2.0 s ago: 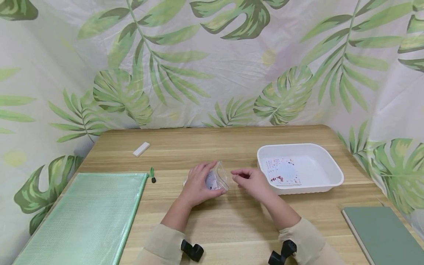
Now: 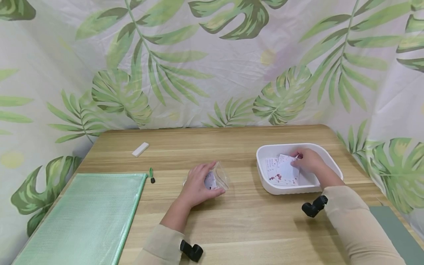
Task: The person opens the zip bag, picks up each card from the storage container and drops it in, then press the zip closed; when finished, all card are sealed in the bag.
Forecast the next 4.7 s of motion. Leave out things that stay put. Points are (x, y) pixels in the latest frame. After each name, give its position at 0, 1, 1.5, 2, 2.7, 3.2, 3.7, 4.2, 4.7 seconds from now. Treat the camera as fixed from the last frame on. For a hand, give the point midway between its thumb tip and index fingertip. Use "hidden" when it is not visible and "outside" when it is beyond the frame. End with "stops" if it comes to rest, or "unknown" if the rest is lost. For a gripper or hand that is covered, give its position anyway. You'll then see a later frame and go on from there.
white floral card with blue center: (287, 169) (287, 159) (272, 154) (241, 165) (230, 167) (224, 171) (221, 173) (215, 176) (214, 179)
right hand: (282, 161) (290, 152) (279, 149) (250, 159) (237, 161) (230, 167) (227, 170) (219, 177) (217, 179)

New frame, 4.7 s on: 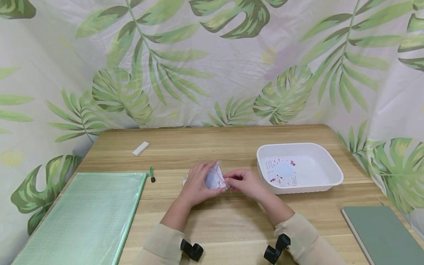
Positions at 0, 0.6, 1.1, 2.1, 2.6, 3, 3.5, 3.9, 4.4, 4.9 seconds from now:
white floral card with blue center: (282, 172) (282, 172) (282, 172) (286, 169) (284, 162) (279, 151) (254, 158) (239, 165) (236, 170) (227, 173)
right hand: (217, 179) (247, 160) (276, 158) (280, 159) (285, 153) (285, 147) (262, 154) (246, 163) (244, 167) (234, 168)

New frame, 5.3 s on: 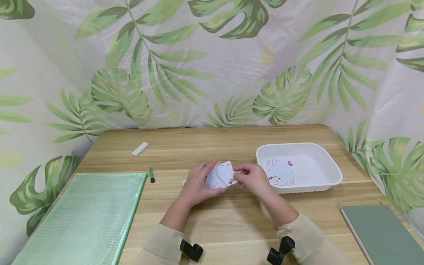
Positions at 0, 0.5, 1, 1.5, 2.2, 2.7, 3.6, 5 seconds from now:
white floral card with blue center: (280, 172) (280, 172) (280, 172) (280, 172) (280, 172) (281, 172) (285, 169) (259, 159)
right hand: (226, 173) (218, 175) (220, 173) (258, 153) (274, 163) (274, 164) (281, 158) (266, 153)

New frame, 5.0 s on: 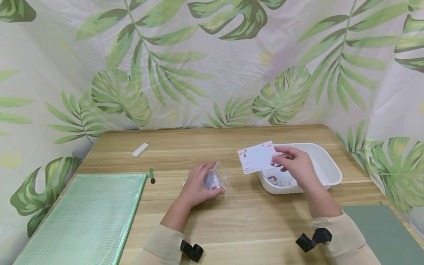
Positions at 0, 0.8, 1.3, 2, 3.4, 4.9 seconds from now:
white floral card with blue center: (258, 158) (233, 173) (222, 176) (217, 177) hidden hidden
white floral card with blue center: (279, 175) (279, 175) (279, 175) (279, 175) (279, 175) (279, 166)
right hand: (265, 153) (239, 169) (228, 170) (220, 174) (271, 153) (281, 157)

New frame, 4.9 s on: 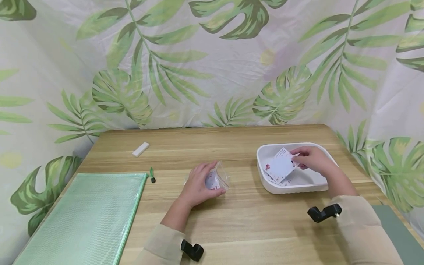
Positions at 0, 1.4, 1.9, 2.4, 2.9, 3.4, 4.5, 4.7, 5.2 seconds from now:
white floral card with blue center: (280, 166) (239, 169) (236, 171) (228, 173) (220, 177) (216, 179) hidden hidden hidden
right hand: (282, 157) (247, 164) (245, 165) (234, 168) (223, 174) (217, 178) (272, 157) (276, 162) (276, 165)

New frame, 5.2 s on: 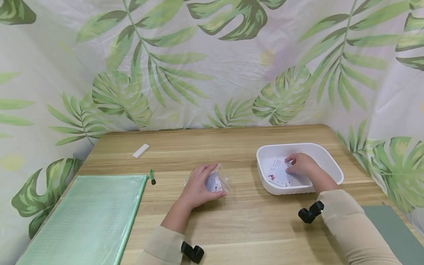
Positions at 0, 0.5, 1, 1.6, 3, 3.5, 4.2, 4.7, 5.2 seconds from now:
white floral card with blue center: (281, 173) (282, 171) (283, 167) (275, 153) (237, 173) (228, 175) (221, 179) (216, 180) (214, 182)
right hand: (277, 166) (278, 162) (281, 157) (283, 147) (243, 166) (233, 167) (225, 172) (216, 177) (225, 170)

